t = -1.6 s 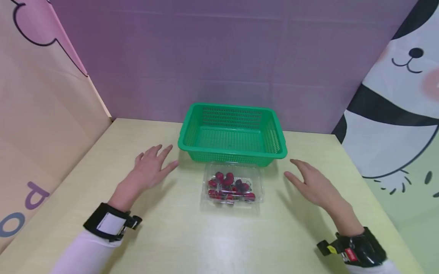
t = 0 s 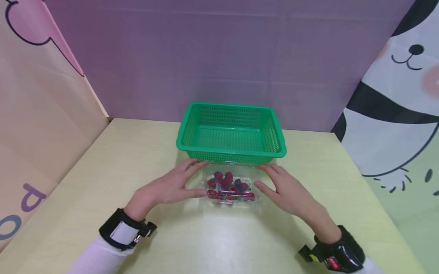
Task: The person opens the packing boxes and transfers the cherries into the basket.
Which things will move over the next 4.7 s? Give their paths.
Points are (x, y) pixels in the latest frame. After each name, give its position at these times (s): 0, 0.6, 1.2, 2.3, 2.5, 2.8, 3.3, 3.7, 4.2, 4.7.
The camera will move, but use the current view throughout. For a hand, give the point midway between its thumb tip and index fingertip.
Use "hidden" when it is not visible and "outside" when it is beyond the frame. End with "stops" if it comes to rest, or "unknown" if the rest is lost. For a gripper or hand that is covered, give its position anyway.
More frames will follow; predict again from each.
left hand: (208, 176) (213, 181) stops
right hand: (257, 175) (246, 177) (237, 182) (234, 188) stops

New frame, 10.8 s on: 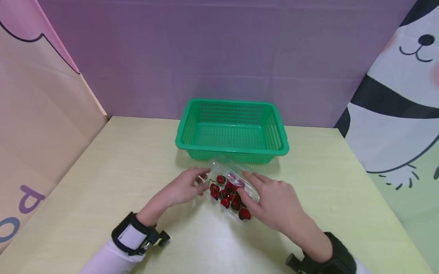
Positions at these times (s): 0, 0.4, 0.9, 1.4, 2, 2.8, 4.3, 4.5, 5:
clear plastic clamshell box: (233, 191) (234, 192) (237, 192) (239, 194) (240, 195) (244, 197) (253, 197) stops
right hand: (242, 182) (248, 178) (256, 174) (265, 169) (271, 163) (285, 167) (305, 192) (303, 193) (300, 194)

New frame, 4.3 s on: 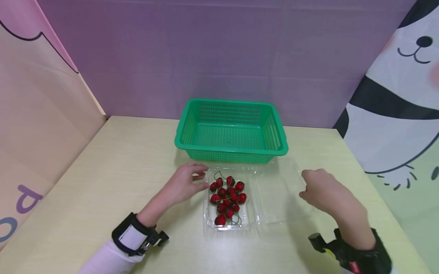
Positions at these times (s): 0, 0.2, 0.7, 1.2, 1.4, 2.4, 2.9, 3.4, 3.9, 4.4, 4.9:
right hand: (303, 192) (302, 193) (299, 194) (298, 196) (296, 197) (282, 180) (257, 179) (245, 187) (236, 186) (234, 188) (234, 190)

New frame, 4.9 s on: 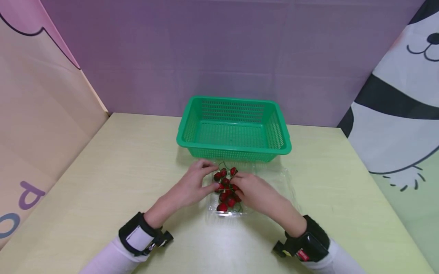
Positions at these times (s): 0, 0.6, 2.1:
pair of red cherries: (233, 187) (233, 187) (239, 168)
right hand: (235, 189) (237, 186) (242, 168)

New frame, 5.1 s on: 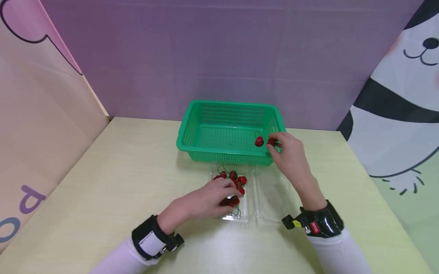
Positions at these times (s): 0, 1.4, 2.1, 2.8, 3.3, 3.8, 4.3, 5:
pair of red cherries: (265, 142) (269, 151) stops
small bunch of red cherries: (230, 201) (231, 201) (232, 203) (232, 202) (232, 202) (232, 202) (232, 197) (234, 191)
left hand: (238, 204) (239, 202) (238, 207) (238, 204) (239, 206) (240, 205) (240, 201) (242, 195)

